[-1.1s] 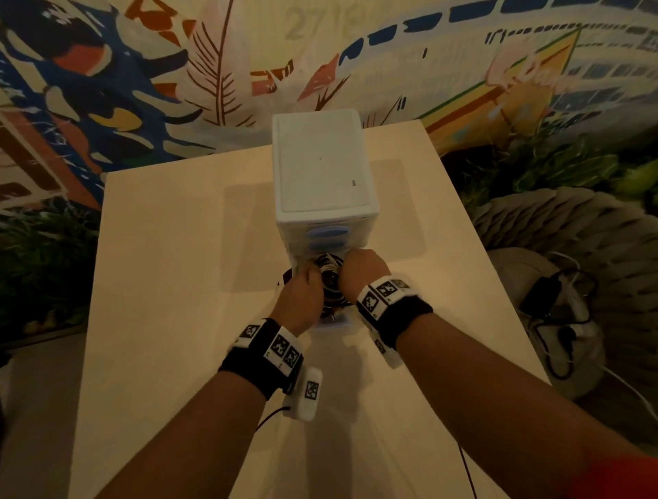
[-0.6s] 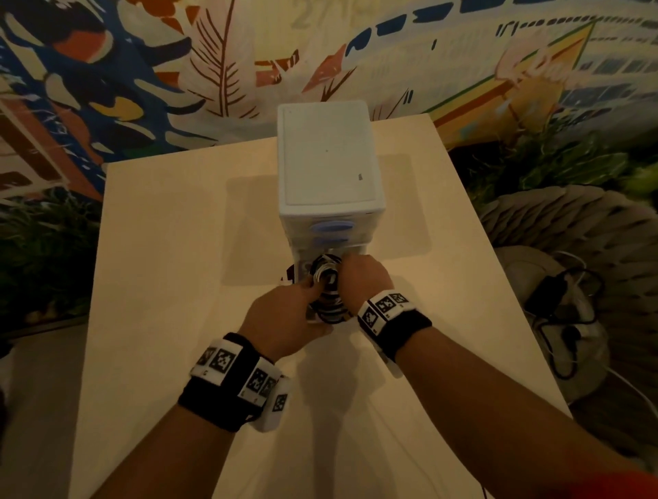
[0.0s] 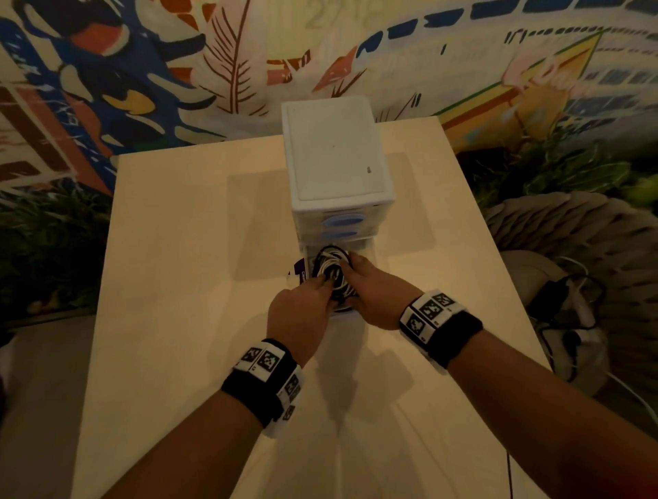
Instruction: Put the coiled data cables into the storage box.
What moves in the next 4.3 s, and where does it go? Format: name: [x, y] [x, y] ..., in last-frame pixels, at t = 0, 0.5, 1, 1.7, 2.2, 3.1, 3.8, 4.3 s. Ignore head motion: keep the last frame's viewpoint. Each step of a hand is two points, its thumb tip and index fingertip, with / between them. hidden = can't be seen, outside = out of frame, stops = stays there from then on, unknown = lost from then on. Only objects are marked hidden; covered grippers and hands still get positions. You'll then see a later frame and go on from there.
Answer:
left hand: [330, 307]/[330, 294] [316, 289]/[310, 256] [318, 291]/[313, 255] [329, 296]/[313, 254] [326, 300]/[323, 300] [340, 301]/[334, 307] [336, 294]/[340, 292] [330, 296]/[338, 299]
right hand: [345, 298]/[342, 254] [335, 301]/[346, 262] [337, 289]/[341, 253] [334, 286]/[334, 248] [329, 301]/[332, 261] [362, 287]/[370, 287] [364, 286]/[363, 292] [367, 300]/[357, 298]

